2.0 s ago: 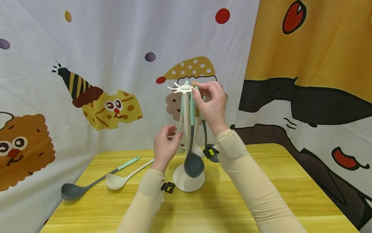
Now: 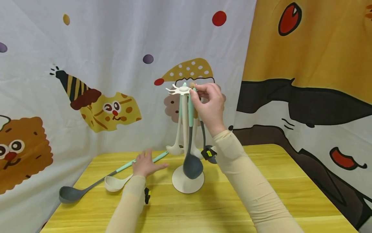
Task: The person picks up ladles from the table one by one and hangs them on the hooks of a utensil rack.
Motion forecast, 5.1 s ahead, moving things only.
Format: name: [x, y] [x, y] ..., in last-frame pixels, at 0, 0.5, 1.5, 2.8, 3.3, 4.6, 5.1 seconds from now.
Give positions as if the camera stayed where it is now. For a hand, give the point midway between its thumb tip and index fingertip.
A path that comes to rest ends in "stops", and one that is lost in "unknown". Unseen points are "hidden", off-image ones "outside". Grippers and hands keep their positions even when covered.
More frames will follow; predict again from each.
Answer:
white ladle with mint handle: [133, 175] [133, 175] [135, 173] [140, 167] [144, 162] [152, 148] [154, 138]
left hand: [159, 157] [155, 163] [143, 170] [147, 164] [150, 159] [153, 146] [156, 137]

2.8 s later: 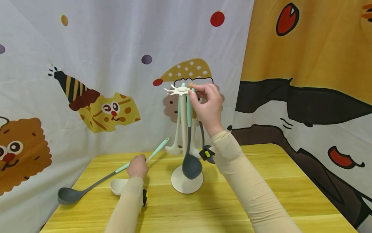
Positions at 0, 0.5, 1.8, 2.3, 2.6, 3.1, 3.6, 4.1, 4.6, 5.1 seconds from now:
white ladle with mint handle: [139, 168] [143, 162] [151, 148] [153, 138] [154, 132] [157, 128] [162, 128] [165, 128] [169, 129] [170, 130]
left hand: [146, 165] [149, 159] [152, 147] [154, 137] [156, 133] [160, 130] [165, 131] [168, 131] [170, 133] [172, 134]

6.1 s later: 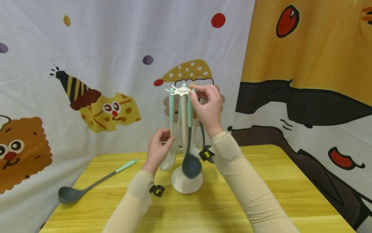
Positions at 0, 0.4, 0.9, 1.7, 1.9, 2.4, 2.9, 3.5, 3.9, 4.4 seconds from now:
left hand: [174, 135] [171, 137] [167, 143] [156, 149] [153, 151] [145, 156] [136, 160] [125, 163] [121, 164] [117, 166]

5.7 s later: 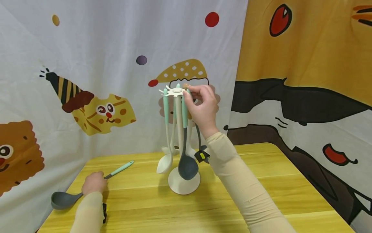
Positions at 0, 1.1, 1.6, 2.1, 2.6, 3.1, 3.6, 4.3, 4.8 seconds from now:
dark gray ladle with mint handle: [93, 185] [95, 187] [100, 180] [108, 175] [116, 171] [126, 165] [134, 156] [137, 148] [145, 148]
left hand: [104, 178] [104, 183] [110, 177] [118, 170] [125, 165] [132, 159] [137, 152] [139, 145] [146, 145]

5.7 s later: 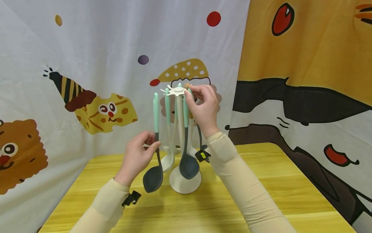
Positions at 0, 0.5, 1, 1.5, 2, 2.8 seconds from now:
dark gray ladle with mint handle: [158, 145] [161, 143] [163, 142] [168, 144] [170, 142] hidden
left hand: [159, 143] [162, 141] [165, 140] [170, 141] [172, 141] unknown

